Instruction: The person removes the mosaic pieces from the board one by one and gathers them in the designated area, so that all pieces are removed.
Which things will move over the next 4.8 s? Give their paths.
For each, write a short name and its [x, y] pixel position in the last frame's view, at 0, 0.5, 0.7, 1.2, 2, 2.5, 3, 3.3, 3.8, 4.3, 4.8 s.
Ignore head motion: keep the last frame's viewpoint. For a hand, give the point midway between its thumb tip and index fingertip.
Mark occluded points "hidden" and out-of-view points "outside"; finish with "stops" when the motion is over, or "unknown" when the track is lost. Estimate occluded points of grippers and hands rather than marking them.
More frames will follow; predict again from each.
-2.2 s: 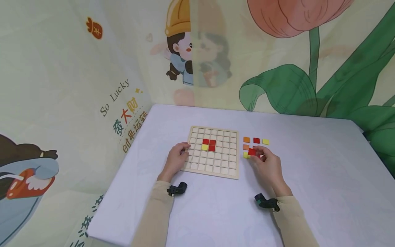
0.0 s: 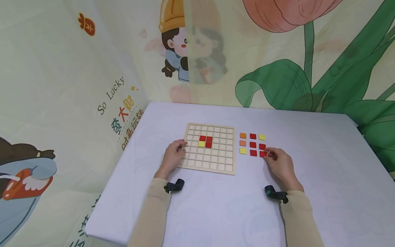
red square mosaic tile: [209, 145] [209, 145] [209, 145] [209, 145] [209, 145] [208, 145] [208, 145] [207, 146] [208, 146] [212, 144] [221, 148]
right hand: [265, 154] [261, 148] [251, 148] [226, 150] [208, 146] [207, 146] [207, 147] [207, 146] [206, 147] [211, 143] [219, 148]

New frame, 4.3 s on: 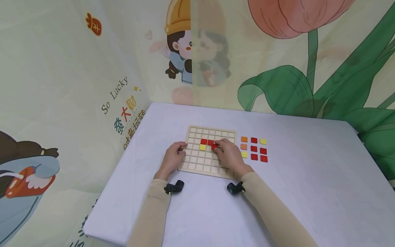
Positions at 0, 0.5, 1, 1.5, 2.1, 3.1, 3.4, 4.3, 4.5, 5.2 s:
red square mosaic tile: [214, 147] [223, 151] [232, 154] [241, 157] [244, 158] [244, 163] stops
right hand: [213, 146] [221, 151] [229, 154] [239, 156] [243, 159] [243, 163] [245, 163] [245, 161] [240, 159] [220, 161]

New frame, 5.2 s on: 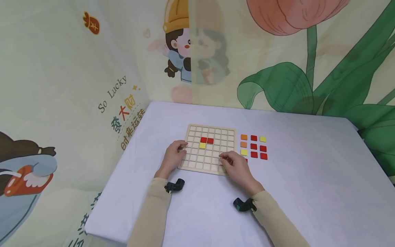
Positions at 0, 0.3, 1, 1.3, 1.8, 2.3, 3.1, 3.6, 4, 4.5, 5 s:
red square mosaic tile: [210, 141] [210, 141] [210, 141] [210, 141] [210, 141] [210, 141] [210, 141] [215, 143] [219, 147] [230, 153] [243, 155]
right hand: [219, 159] [217, 153] [212, 143] [210, 142] [210, 142] [209, 141] [209, 140] [213, 142] [217, 147] [228, 153] [241, 155]

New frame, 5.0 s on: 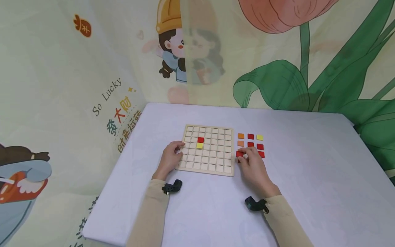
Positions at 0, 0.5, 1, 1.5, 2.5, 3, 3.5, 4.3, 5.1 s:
red square mosaic tile: [239, 154] [249, 156] [250, 160] [252, 161] stops
right hand: [237, 155] [248, 156] [249, 160] [251, 162] [252, 162] [248, 155] [234, 156] [216, 148] [206, 145]

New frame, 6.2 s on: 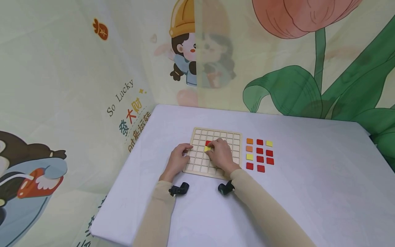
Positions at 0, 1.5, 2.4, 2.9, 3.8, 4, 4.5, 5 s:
yellow square mosaic tile: [208, 149] [208, 148] [223, 154] [236, 157] [256, 158] [261, 159] [269, 161] [271, 165]
right hand: [206, 150] [207, 149] [222, 154] [234, 158] [255, 159] [260, 161] [268, 162] [271, 166]

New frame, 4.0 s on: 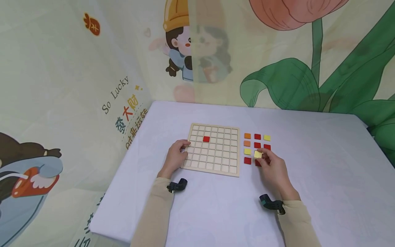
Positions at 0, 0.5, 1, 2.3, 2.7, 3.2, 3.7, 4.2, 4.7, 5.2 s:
yellow square mosaic tile: [258, 154] [266, 156] [268, 160] [269, 163] stops
right hand: [258, 156] [266, 157] [268, 161] [268, 164] [269, 164] [270, 160] [267, 157] [258, 156] [238, 160] [226, 152]

